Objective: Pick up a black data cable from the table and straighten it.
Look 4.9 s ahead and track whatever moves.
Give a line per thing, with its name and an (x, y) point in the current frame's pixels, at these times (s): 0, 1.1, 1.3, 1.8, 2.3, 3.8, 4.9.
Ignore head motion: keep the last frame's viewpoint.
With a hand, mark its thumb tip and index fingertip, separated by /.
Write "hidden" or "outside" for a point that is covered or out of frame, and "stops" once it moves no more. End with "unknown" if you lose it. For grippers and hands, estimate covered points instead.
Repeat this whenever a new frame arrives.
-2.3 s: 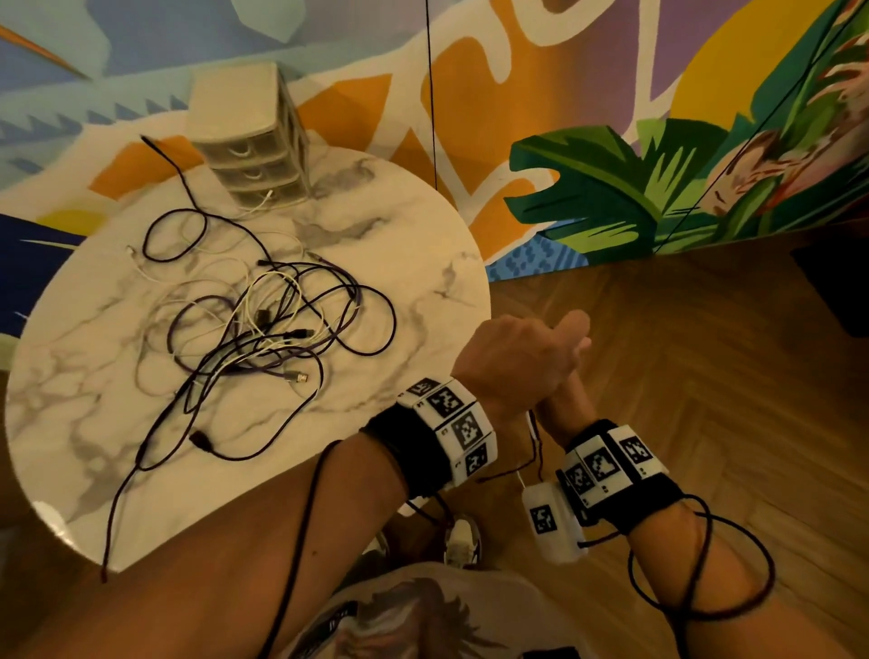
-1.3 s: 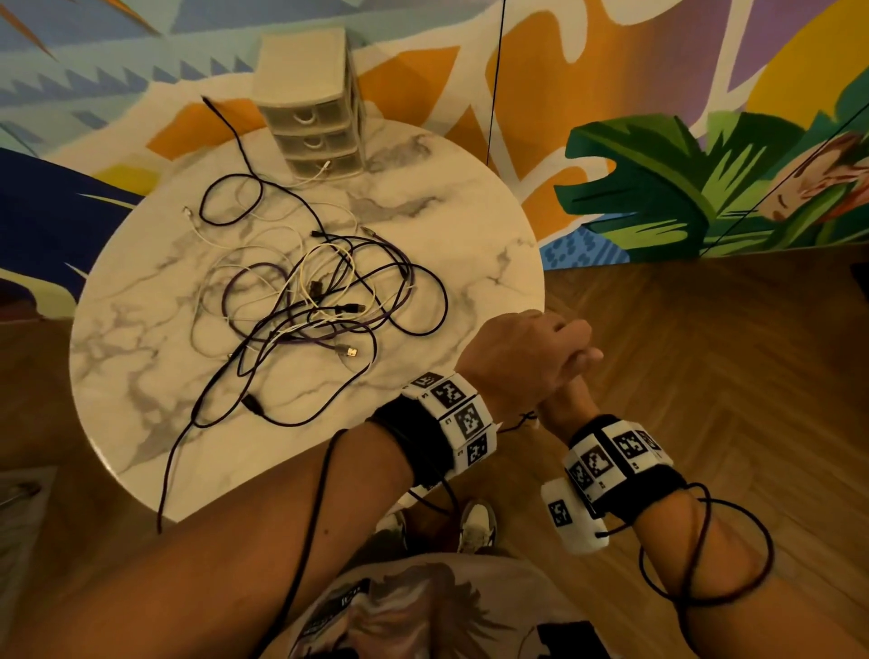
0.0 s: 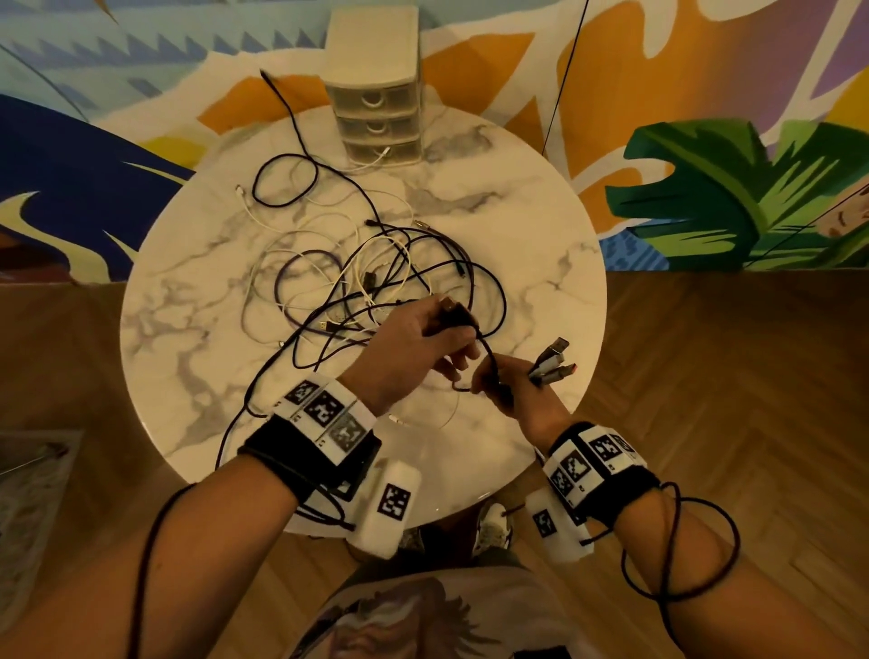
bundle of black and white data cables: (540, 371) (591, 341) (594, 346) (634, 321) (513, 338) (672, 272) (561, 311)
black data cable: (478, 340) (495, 379) (457, 363) (476, 342) (456, 386) (491, 350) (442, 317)
left hand: (469, 331)/(473, 329) (476, 422)/(484, 403) (429, 370)/(423, 369) (428, 344)/(430, 343) (438, 320)/(445, 298) (428, 318)/(399, 339) (370, 312)/(376, 308)
right hand: (497, 369)/(474, 388) (561, 303)/(544, 339) (572, 305)/(567, 353) (597, 269)/(604, 326) (478, 324)/(468, 380) (638, 236)/(612, 293) (530, 291)/(489, 320)

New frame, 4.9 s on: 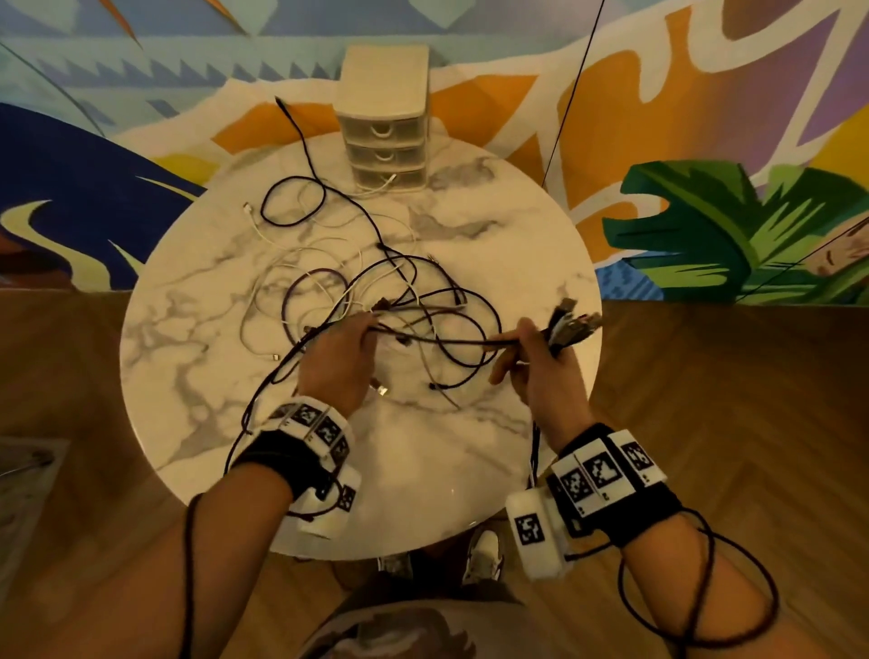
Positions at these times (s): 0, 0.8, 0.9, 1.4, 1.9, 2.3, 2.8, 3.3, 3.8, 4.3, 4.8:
bundle of black and white data cables: (557, 340) (504, 359) (516, 362) (569, 363) (597, 353) (619, 351) (661, 371) (867, 476) outside outside (786, 381)
black data cable: (441, 341) (441, 381) (428, 398) (441, 368) (447, 339) (457, 339) (573, 395) (647, 460) (764, 387) (737, 501) hidden
left hand: (370, 332)/(376, 329) (427, 395)/(427, 387) (394, 404)/(401, 395) (347, 334)/(355, 326) (323, 310)/(324, 307) (334, 336)/(329, 340) (600, 420)/(579, 391) (587, 510)/(581, 521) (742, 449)/(730, 474) (724, 510)/(733, 467) (827, 389)/(809, 415)
right hand: (527, 318)/(487, 345) (468, 353)/(437, 382) (481, 352)/(448, 383) (536, 343)/(496, 368) (570, 330)/(525, 355) (596, 322)/(547, 348) (624, 348)/(601, 385) (850, 425)/(775, 458) (868, 437)/(790, 469) outside/(797, 460) (662, 449)/(691, 480)

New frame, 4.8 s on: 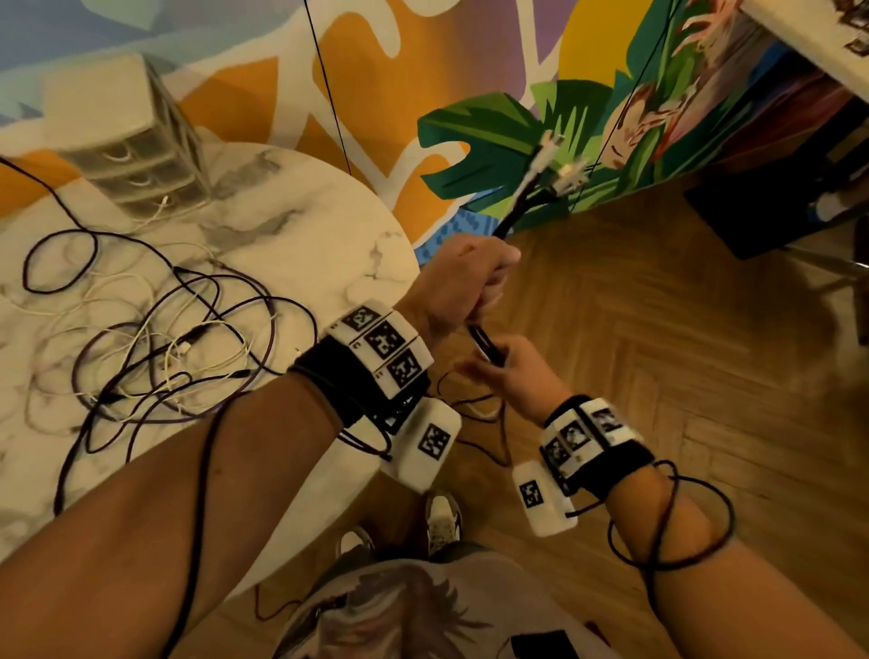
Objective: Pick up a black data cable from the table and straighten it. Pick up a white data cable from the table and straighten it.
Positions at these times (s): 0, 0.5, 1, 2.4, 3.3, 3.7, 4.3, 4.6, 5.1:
bundle of black and white data cables: (497, 258) (511, 230) (517, 245) (541, 307) (452, 327) (413, 354) (345, 371) (350, 375) (361, 345)
white data cable: (231, 387) (231, 387) (231, 387) (231, 387) (286, 366) (256, 410) (260, 362) (278, 368) (282, 423)
left hand: (514, 252)/(489, 277) (545, 176)/(507, 197) (552, 176)/(516, 200) (577, 300)/(563, 247) (330, 389)/(314, 374) (339, 413)/(333, 406) (309, 348)/(316, 358) (314, 356)/(328, 350) (306, 451)/(310, 450)
right hand: (457, 356)/(480, 371) (530, 391)/(530, 408) (540, 407)/(551, 420) (488, 307)/(491, 297) (416, 329)/(403, 374) (379, 354)/(366, 396) (304, 380)/(295, 414) (317, 392)/(311, 415) (326, 326)/(307, 374)

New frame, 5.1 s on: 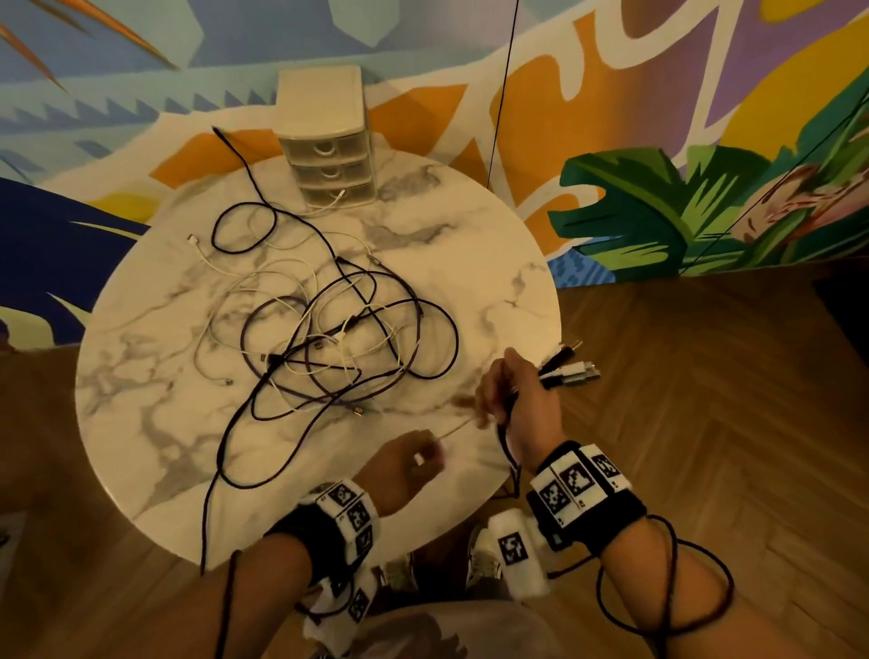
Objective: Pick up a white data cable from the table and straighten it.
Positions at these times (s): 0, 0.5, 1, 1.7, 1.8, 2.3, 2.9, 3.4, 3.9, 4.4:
bundle of black and white data cables: (546, 378) (517, 370) (499, 371) (507, 373) (501, 374) (565, 361) (492, 371) (492, 367) (457, 363) (468, 359)
white data cable: (451, 431) (444, 309) (427, 413) (410, 394) (402, 401) (419, 359) (396, 394) (374, 373) (369, 386) (364, 367)
black data cable: (244, 405) (238, 416) (188, 434) (188, 434) (188, 434) (188, 434) (188, 434) (277, 467) (291, 461) (299, 476)
left hand: (442, 459)/(442, 458) (401, 333)/(392, 350) (417, 459)/(415, 430) (309, 438)/(305, 408) (325, 434)/(316, 397) (348, 368)/(350, 362) (383, 414)/(393, 394) (350, 400)/(350, 402) (364, 385)/(367, 389) (350, 363)/(361, 370)
right hand: (508, 350)/(491, 392) (477, 337)/(455, 407) (462, 373)/(438, 403) (474, 371)/(452, 409) (467, 376)/(448, 411) (528, 344)/(492, 379) (463, 352)/(438, 385) (466, 351)/(445, 379) (423, 363)/(397, 381) (442, 350)/(419, 370)

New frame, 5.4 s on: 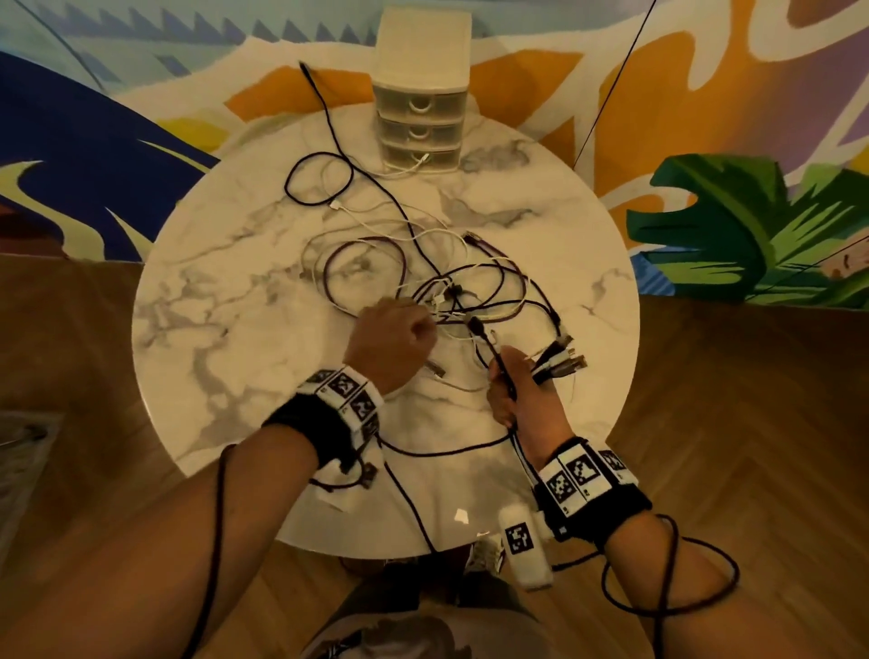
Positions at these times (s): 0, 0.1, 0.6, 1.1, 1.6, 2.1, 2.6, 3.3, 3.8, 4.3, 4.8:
bundle of black and white data cables: (547, 368) (535, 372) (530, 374) (565, 355) (534, 370) (567, 365) (562, 359) (558, 373) (580, 371) (562, 375) (579, 362)
white data cable: (459, 380) (470, 346) (470, 324) (508, 373) (484, 372) (482, 321) (467, 344) (409, 345) (528, 412) (513, 361) (540, 403)
black data cable: (434, 454) (450, 461) (463, 471) (465, 486) (491, 498) (497, 508) (482, 509) (472, 529) (500, 531) (523, 544) (499, 532)
tangle of black, white and purple cables: (424, 279) (424, 279) (424, 279) (424, 279) (424, 279) (424, 279) (424, 279) (456, 305) stops
left hand: (433, 328)/(433, 335) (475, 318)/(474, 358) (474, 239)/(482, 261) (500, 394)/(493, 403) (489, 334)/(488, 353) (478, 304)/(494, 320) (470, 364)/(469, 374) (372, 185)/(394, 185) (500, 437)/(489, 446) (513, 355)/(504, 368) (508, 412)/(517, 417)
right hand: (506, 348)/(494, 379) (490, 353)/(480, 386) (483, 362)/(479, 397) (526, 339)/(494, 359) (485, 359)/(490, 393) (510, 360)/(500, 371) (517, 354)/(484, 370) (526, 372)/(518, 398) (539, 354)/(533, 388) (520, 364)/(519, 404) (548, 349)/(533, 373)

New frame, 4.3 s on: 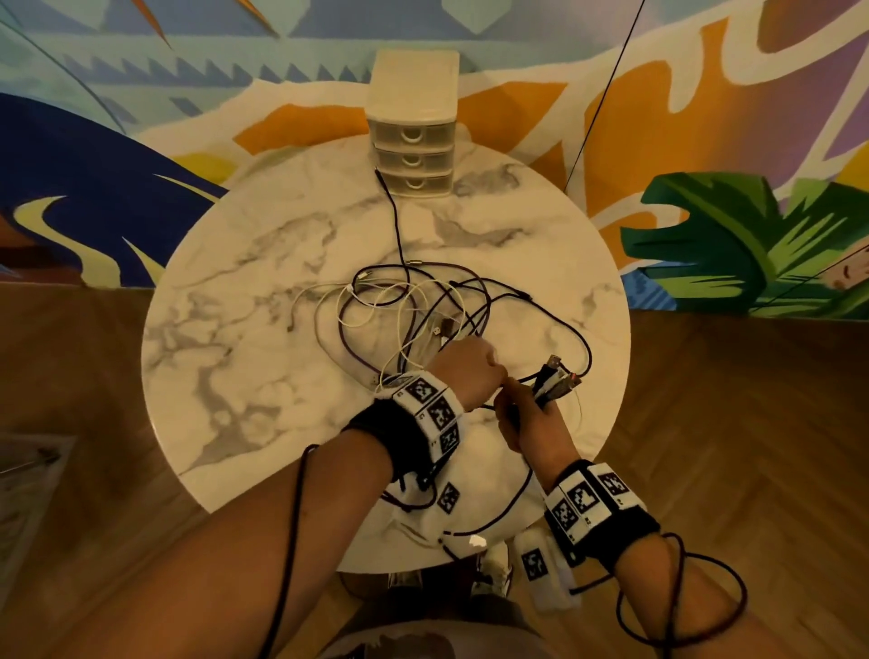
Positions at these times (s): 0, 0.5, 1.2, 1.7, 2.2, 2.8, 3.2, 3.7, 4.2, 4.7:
bundle of black and white data cables: (547, 386) (565, 374) (544, 386) (562, 377) (551, 362) (625, 376) (651, 369) (638, 362) (687, 349) (747, 354)
white data cable: (500, 374) (525, 413) (505, 381) (501, 381) (486, 376) (480, 376) (502, 361) (509, 367) (545, 356) (552, 360)
black data cable: (475, 530) (466, 528) (478, 533) (471, 533) (461, 533) (508, 528) (439, 401) (497, 455) (347, 414) (302, 378)
left hand: (500, 367)/(492, 380) (490, 421)/(500, 425) (517, 364)/(506, 383) (494, 397)/(483, 410) (488, 339)/(504, 351) (497, 504)/(493, 493) (336, 403)/(342, 383) (471, 463)/(467, 449) (332, 416)/(340, 392) (457, 376)/(455, 380)
right hand: (508, 376)/(506, 415) (535, 362)/(520, 385) (508, 382)/(495, 409) (525, 364)/(492, 388) (519, 361)/(496, 383) (589, 355)/(552, 378) (616, 343)/(591, 374) (605, 336)/(571, 363) (662, 318)/(616, 344) (705, 313)/(665, 343)

